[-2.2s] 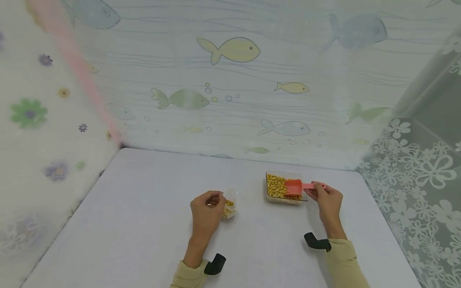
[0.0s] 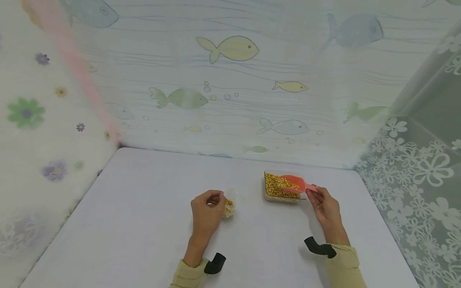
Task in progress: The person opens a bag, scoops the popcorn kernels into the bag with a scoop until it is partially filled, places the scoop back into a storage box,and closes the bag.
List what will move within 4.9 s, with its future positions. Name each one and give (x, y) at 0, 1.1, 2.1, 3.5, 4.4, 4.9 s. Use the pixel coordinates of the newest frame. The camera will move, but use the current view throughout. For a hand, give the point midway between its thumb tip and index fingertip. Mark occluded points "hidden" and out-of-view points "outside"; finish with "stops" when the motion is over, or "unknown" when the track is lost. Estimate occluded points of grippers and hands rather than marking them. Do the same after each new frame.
pink plastic scoop: (295, 185) (286, 188) (256, 191) (242, 192) stops
right hand: (314, 185) (303, 187) (275, 186) (259, 180) (255, 183) (259, 182)

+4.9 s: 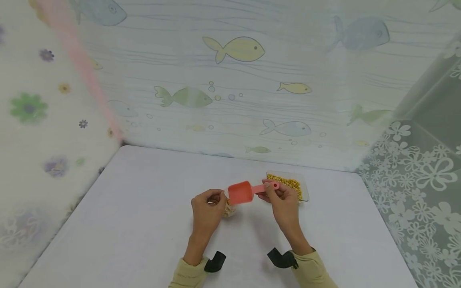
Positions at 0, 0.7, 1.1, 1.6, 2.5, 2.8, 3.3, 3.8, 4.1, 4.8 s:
pink plastic scoop: (245, 192) (280, 186) (292, 187) (296, 190) (291, 190) (293, 189) (295, 189) (296, 187) (295, 187) (281, 191)
right hand: (262, 182) (299, 181) (310, 183) (311, 185) (305, 186) (307, 186) (311, 188) (313, 187) (313, 186) (299, 188)

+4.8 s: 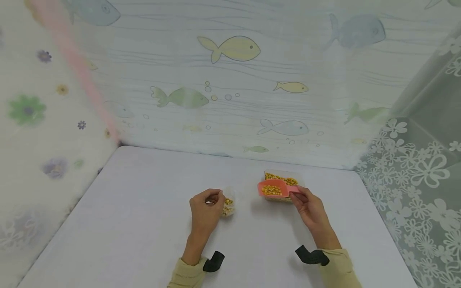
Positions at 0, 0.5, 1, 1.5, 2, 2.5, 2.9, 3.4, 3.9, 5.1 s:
pink plastic scoop: (277, 189) (258, 190) (246, 191) (243, 191) (241, 191) (241, 192) (244, 193) (266, 193) (294, 190) (296, 188)
right hand: (296, 186) (277, 184) (264, 183) (262, 182) (259, 180) (257, 181) (262, 183) (284, 186) (314, 186) (309, 182)

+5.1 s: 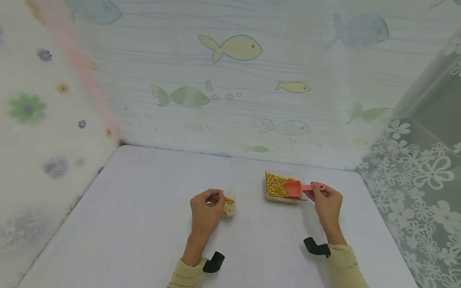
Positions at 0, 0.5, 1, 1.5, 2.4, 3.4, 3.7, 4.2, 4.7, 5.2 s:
pink plastic scoop: (297, 189) (296, 188) (289, 186) (289, 187) (293, 186) (289, 188) (283, 189) (265, 192) (251, 191) (248, 195)
right hand: (311, 183) (311, 183) (302, 182) (305, 183) (312, 186) (308, 186) (301, 186) (284, 188) (271, 185) (268, 187)

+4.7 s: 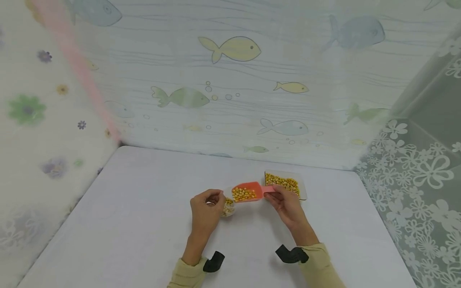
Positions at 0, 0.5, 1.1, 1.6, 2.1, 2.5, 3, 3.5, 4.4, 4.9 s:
pink plastic scoop: (251, 191) (248, 195) (246, 200) (243, 195) (238, 180) (240, 177) (274, 174) (304, 192) (299, 190) (293, 187)
small clear plastic bag: (228, 203) (229, 210) (232, 216) (229, 209) (224, 193) (224, 189) (227, 192) (233, 209) stops
left hand: (222, 194) (223, 198) (226, 201) (223, 194) (219, 180) (218, 178) (219, 182) (225, 199) stops
right hand: (270, 185) (267, 187) (265, 190) (260, 185) (254, 172) (259, 169) (292, 170) (318, 188) (312, 184) (306, 183)

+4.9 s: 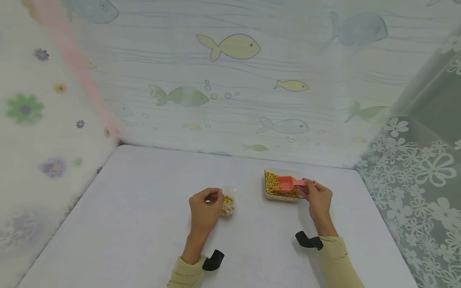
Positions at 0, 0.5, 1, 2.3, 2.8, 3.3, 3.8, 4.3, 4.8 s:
pink plastic scoop: (289, 183) (288, 184) (290, 185) (287, 182) (276, 188) (258, 192) (248, 194) stops
right hand: (302, 179) (301, 181) (305, 182) (306, 181) (296, 185) (278, 186) (268, 185) stops

